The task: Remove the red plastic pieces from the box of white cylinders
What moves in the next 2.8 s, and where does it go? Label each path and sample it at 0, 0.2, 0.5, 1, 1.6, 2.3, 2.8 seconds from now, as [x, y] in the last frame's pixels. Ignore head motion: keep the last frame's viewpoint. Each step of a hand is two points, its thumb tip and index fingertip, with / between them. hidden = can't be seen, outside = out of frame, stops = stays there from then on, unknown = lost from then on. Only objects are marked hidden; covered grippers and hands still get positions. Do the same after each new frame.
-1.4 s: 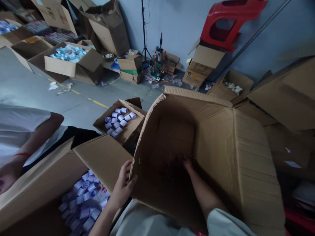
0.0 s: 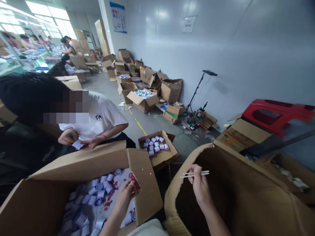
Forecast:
strip of red plastic pieces: [134, 183] [131, 188] [128, 191] [131, 187] [140, 187] [108, 204] [95, 208]
thin white plastic sticks: [194, 174] [183, 165] hidden hidden hidden hidden hidden
left hand: [137, 181]/[137, 181] [134, 186]/[133, 187] [131, 188]/[130, 189] [134, 185]/[135, 186] [142, 184]/[145, 180] [104, 195]/[111, 188] [94, 205]/[98, 198]
right hand: [195, 165]/[186, 171] [179, 158]/[179, 167] [187, 153]/[189, 154] [182, 155]/[183, 154] [141, 176]/[141, 179] [107, 191]/[107, 194] [95, 203]/[94, 211]

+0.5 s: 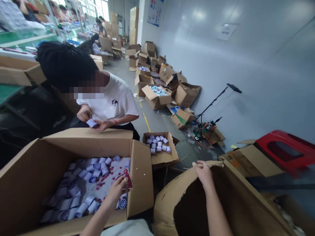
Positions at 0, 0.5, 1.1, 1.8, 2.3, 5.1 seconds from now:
strip of red plastic pieces: [127, 180] [132, 178] [143, 181] [110, 187] [97, 187] hidden
left hand: [131, 179]/[130, 179] [136, 177]/[135, 178] [147, 180]/[148, 175] [108, 177]/[114, 172] [97, 183]/[100, 178] unknown
right hand: [194, 162]/[194, 163] [189, 162]/[189, 162] [146, 171]/[144, 174] [111, 175]/[110, 177] [98, 182]/[95, 189] [151, 170]/[150, 171]

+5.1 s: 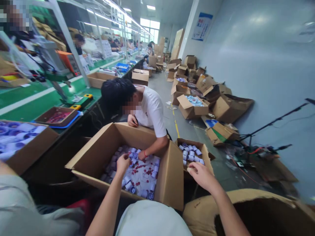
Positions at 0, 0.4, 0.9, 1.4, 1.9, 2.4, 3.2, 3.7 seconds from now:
strip of red plastic pieces: hidden [136, 166] [149, 170] [142, 164] [152, 166] [157, 166] [155, 161] [159, 163]
right hand: [189, 168]/[187, 169] [158, 171]/[156, 172] [149, 165]/[147, 166] [164, 154]/[163, 150] [155, 162]/[151, 164] [158, 165]/[156, 166] [158, 162]/[156, 164] [164, 155]/[160, 162]

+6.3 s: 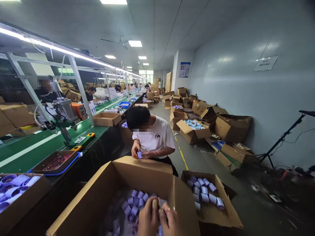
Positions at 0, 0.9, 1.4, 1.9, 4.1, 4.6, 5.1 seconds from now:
strip of red plastic pieces: [155, 199] [153, 205] [157, 213] [149, 214] hidden hidden hidden
left hand: [157, 201]/[160, 203] [156, 200]/[155, 201] [161, 209]/[159, 208] [152, 214]/[152, 212] unknown

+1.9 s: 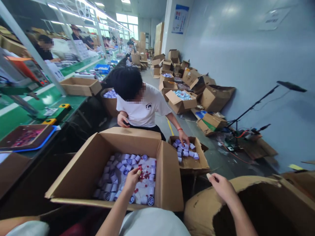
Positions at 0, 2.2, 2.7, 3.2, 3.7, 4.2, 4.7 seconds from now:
bunch of red plastic pieces on sprues: hidden hidden hidden [219, 191] [157, 171] [144, 174] [140, 176]

